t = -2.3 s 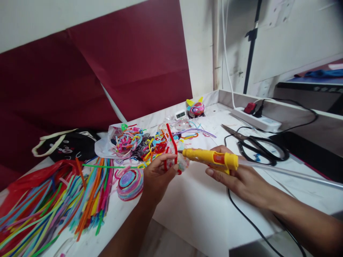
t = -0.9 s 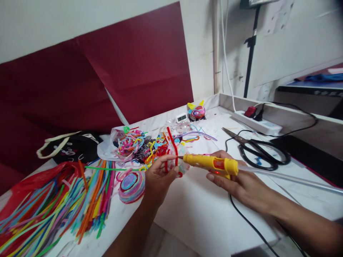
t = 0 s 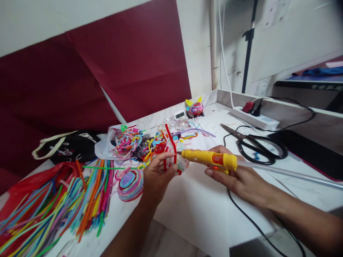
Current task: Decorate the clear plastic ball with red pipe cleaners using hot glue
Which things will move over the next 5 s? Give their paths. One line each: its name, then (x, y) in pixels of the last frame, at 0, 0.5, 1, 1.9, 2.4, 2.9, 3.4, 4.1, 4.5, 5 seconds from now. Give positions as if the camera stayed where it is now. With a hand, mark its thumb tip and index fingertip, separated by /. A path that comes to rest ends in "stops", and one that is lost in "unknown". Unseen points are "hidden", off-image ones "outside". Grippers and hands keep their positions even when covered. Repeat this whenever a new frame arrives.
clear plastic ball with red pipe cleaner: (175, 157) (174, 157) (173, 156) (164, 151) (159, 152) (161, 151) (162, 152) (170, 155) (172, 158) (171, 158)
yellow hot glue gun: (210, 161) (210, 162) (210, 163) (204, 163) (200, 167) (197, 163) (196, 165) (191, 182) stops
left hand: (178, 165)/(173, 156) (178, 164)/(172, 155) (177, 164)/(171, 154) (163, 157)/(158, 147) (159, 155)/(154, 145) (160, 155)/(155, 145) (162, 156)/(157, 146) (173, 164)/(168, 153) (177, 166)/(173, 156) (176, 165)/(165, 154)

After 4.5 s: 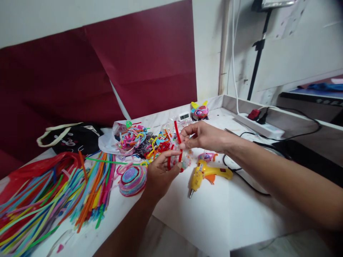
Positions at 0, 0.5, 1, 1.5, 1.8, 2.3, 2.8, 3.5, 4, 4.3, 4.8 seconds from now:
clear plastic ball with red pipe cleaner: (180, 156) (178, 155) (175, 153) (173, 153) (173, 153) (172, 152) (173, 158) stops
left hand: (184, 164)/(180, 154) (183, 163)/(172, 151) (181, 162)/(165, 148) (180, 161)/(160, 141) (179, 159)/(164, 141) (179, 159)/(166, 144) (177, 157)/(168, 148) (175, 156)/(165, 150) (175, 157)/(165, 150) stops
right hand: (179, 150)/(184, 145) (175, 147)/(185, 146) (175, 146)/(182, 146) (176, 145)/(181, 145) (175, 144)/(179, 145) (176, 145)/(178, 146) (176, 147)/(178, 148) (173, 151)/(176, 152) (175, 153)/(176, 155) stops

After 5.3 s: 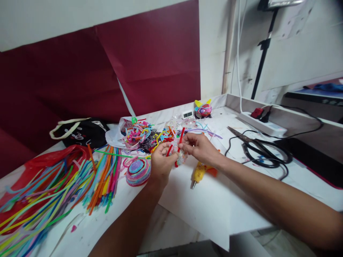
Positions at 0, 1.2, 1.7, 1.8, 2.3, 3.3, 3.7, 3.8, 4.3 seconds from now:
left hand: (180, 153)/(173, 145) (182, 157)/(177, 147) (183, 158)/(178, 149) (183, 158)/(178, 150) (184, 157)/(178, 148) (186, 159)/(180, 153) (181, 152)/(178, 151) (178, 149)/(177, 150) (174, 144)/(172, 145)
right hand: (180, 146)/(183, 148) (187, 148)/(187, 152) (188, 149)/(185, 153) (188, 149)/(185, 154) (188, 150)/(183, 150) (187, 151)/(184, 155) (185, 149)/(183, 152) (183, 149)/(181, 153) (180, 147)/(174, 150)

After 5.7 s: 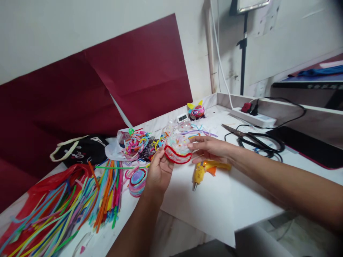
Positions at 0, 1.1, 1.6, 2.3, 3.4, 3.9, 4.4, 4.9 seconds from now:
clear plastic ball with red pipe cleaner: (177, 148) (190, 146) (188, 144) (188, 145) (176, 146) (176, 148) (176, 149) (180, 145)
left hand: (164, 151)/(164, 146) (180, 155)/(172, 143) (180, 156)/(173, 145) (182, 156)/(180, 151) (171, 155)/(166, 149) unknown
right hand: (186, 147)/(187, 144) (199, 132)/(197, 138) (201, 129)/(198, 134) (201, 130)/(195, 136) (203, 125)/(202, 135) (197, 137)/(203, 150) (198, 135)/(196, 147) (213, 126)/(215, 131)

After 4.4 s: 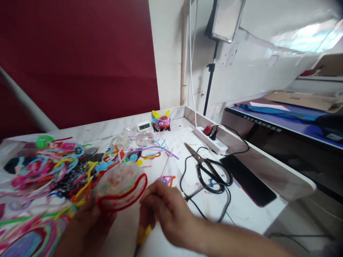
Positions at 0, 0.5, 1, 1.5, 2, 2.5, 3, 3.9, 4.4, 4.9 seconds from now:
clear plastic ball with red pipe cleaner: (121, 186) (125, 184) (123, 186) (122, 188) (124, 187) (124, 189) (128, 186) (129, 188) (127, 193) (124, 199)
large black-handled scissors: (204, 163) (204, 163) (204, 163) (204, 163) (204, 163) (203, 166) (204, 164) (220, 143) (215, 216) outside
left hand: (105, 203)/(98, 192) (111, 201)/(104, 198) (110, 202)/(103, 198) (112, 203)/(104, 198) (112, 202)/(103, 199) (111, 203)/(104, 200) (112, 201)/(104, 203) (114, 203)/(108, 198) (114, 206)/(108, 201) (114, 210)/(107, 190)
right hand: (148, 191)/(145, 204) (174, 161)/(176, 166) (216, 183)/(211, 182) (215, 197)/(211, 196) (222, 182)/(218, 179) (211, 177)/(209, 162) (207, 172)/(212, 161) (214, 156)/(225, 140) (216, 243)/(203, 196) outside

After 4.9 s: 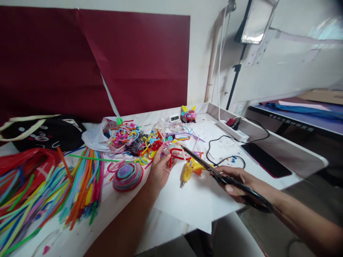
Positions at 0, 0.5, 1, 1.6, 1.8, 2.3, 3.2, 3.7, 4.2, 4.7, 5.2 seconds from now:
clear plastic ball with red pipe cleaner: (175, 152) (176, 149) (176, 150) (180, 154) (180, 155) (181, 157) (180, 155) (181, 155) (179, 153) (181, 155) (172, 145)
large black-handled scissors: (220, 177) (234, 154) (242, 156) (217, 186) (215, 185) (211, 184) (220, 185) (237, 157) (231, 150) (243, 153) (243, 153)
left hand: (170, 156)/(164, 147) (169, 154)/(162, 144) (169, 155)/(165, 147) (172, 157)/(169, 151) (173, 158)/(170, 153) (174, 159)/(171, 154) (173, 158)/(170, 154) (172, 156)/(169, 153) (170, 155)/(165, 151) (172, 156)/(169, 152) (160, 152)/(157, 146)
right hand: (226, 190)/(211, 177) (236, 157)/(227, 157) (248, 158)/(234, 163) (222, 188)/(213, 187) (221, 187)/(213, 189) (219, 185)/(212, 190) (232, 188)/(218, 189) (234, 163)/(236, 153) (230, 154)/(236, 146) (205, 154)/(204, 150) (191, 142)/(192, 144)

